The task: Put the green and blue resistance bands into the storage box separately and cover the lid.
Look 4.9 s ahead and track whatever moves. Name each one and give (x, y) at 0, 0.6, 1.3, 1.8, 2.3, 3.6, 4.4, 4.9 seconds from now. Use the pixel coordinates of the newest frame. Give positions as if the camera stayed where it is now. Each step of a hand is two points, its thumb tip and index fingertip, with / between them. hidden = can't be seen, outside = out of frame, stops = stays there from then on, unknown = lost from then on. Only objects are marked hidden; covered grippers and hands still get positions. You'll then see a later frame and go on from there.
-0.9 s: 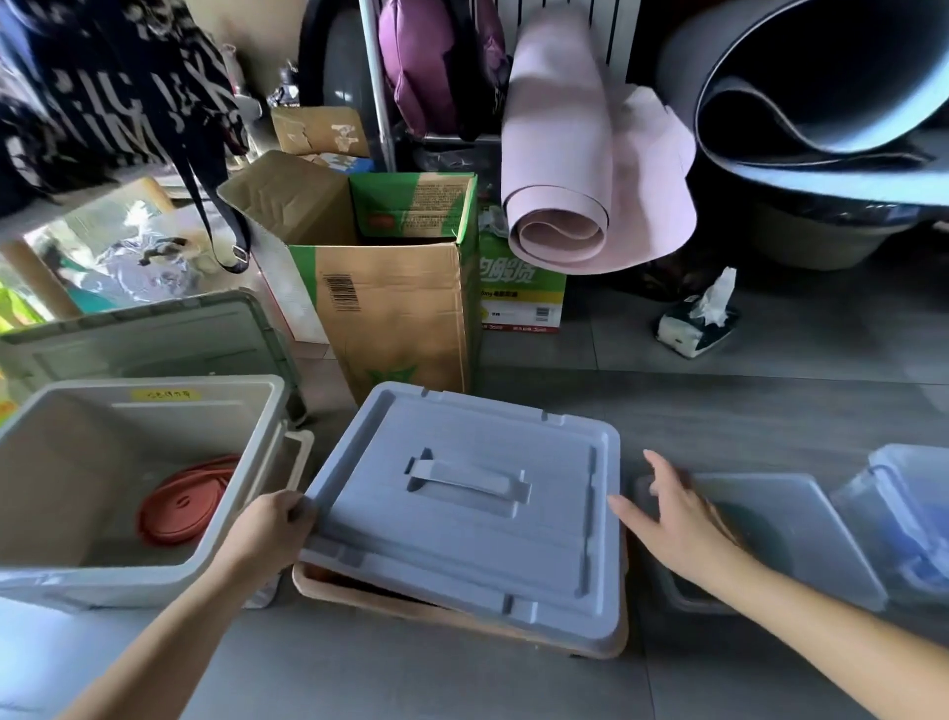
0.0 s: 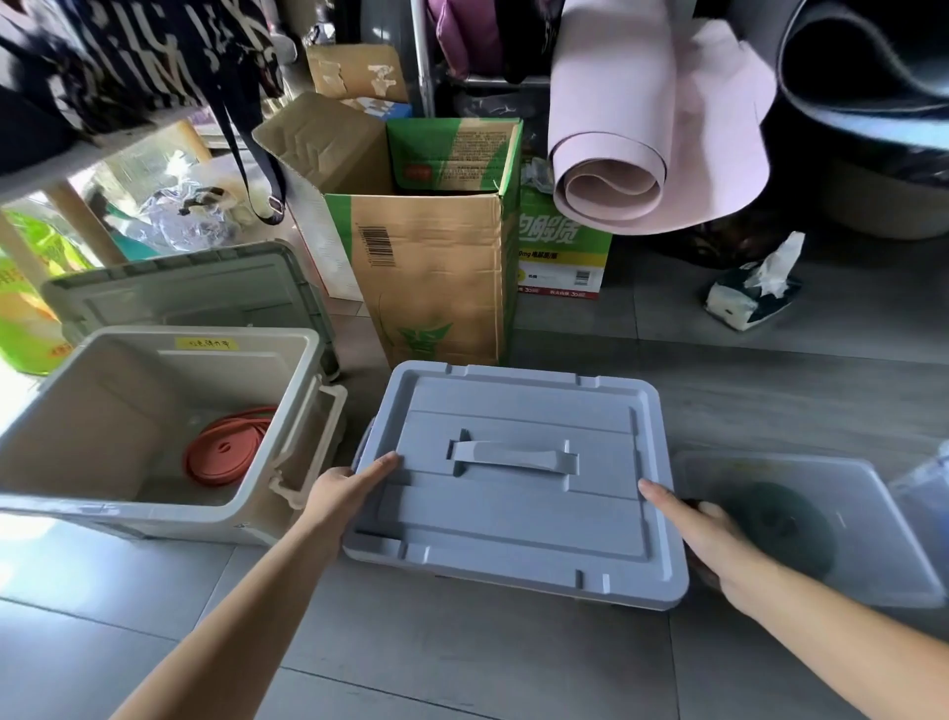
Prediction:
gray-green storage box lid: (193, 301) (193, 301) (193, 301) (193, 301) (193, 301) (128, 357) (167, 429) (192, 427)
left hand: (404, 453)/(386, 482) (379, 443)/(367, 469) (357, 475)/(372, 465) (143, 337)/(134, 309) (132, 277)/(126, 245) (27, 402)/(52, 377) (0, 457)/(10, 451) (37, 412)/(67, 455)
right hand: (634, 482)/(650, 498) (650, 470)/(682, 442) (642, 468)/(675, 422) (300, 366)/(306, 325) (215, 360)/(237, 331) (257, 321)/(295, 348) (261, 425)/(328, 404) (294, 402)/(354, 431)

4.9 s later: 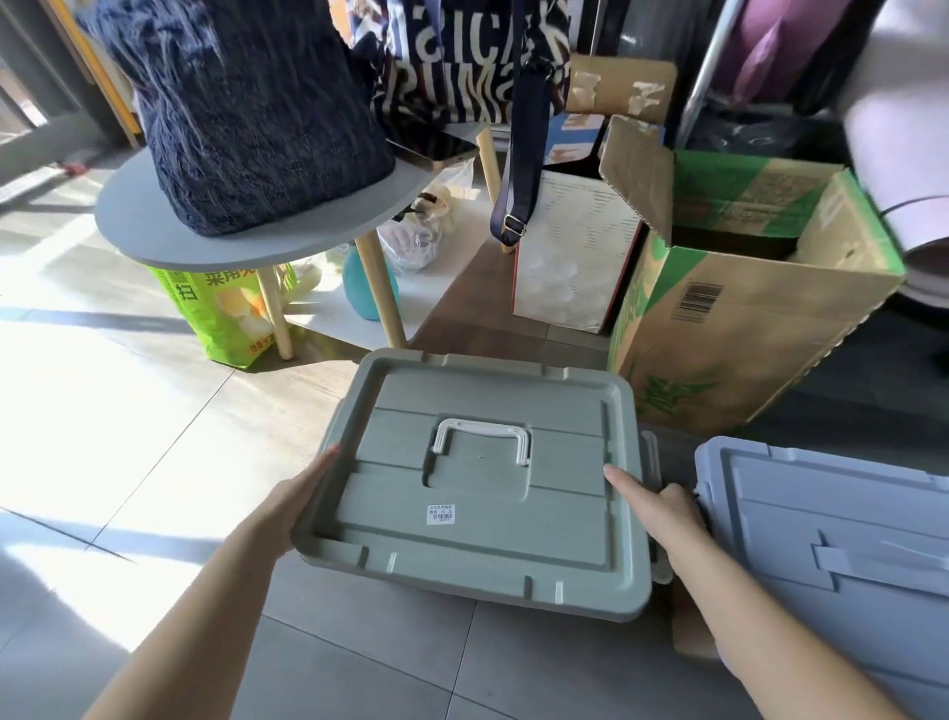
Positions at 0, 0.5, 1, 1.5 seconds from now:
gray-green storage box lid: (477, 472) (479, 468) (487, 433) (486, 431)
left hand: (347, 446)/(348, 485) (338, 450)/(312, 476) (352, 418)/(327, 446) (346, 441)/(327, 438)
right hand: (607, 466)/(644, 497) (616, 473)/(650, 464) (619, 435)/(636, 426) (616, 493)/(644, 437)

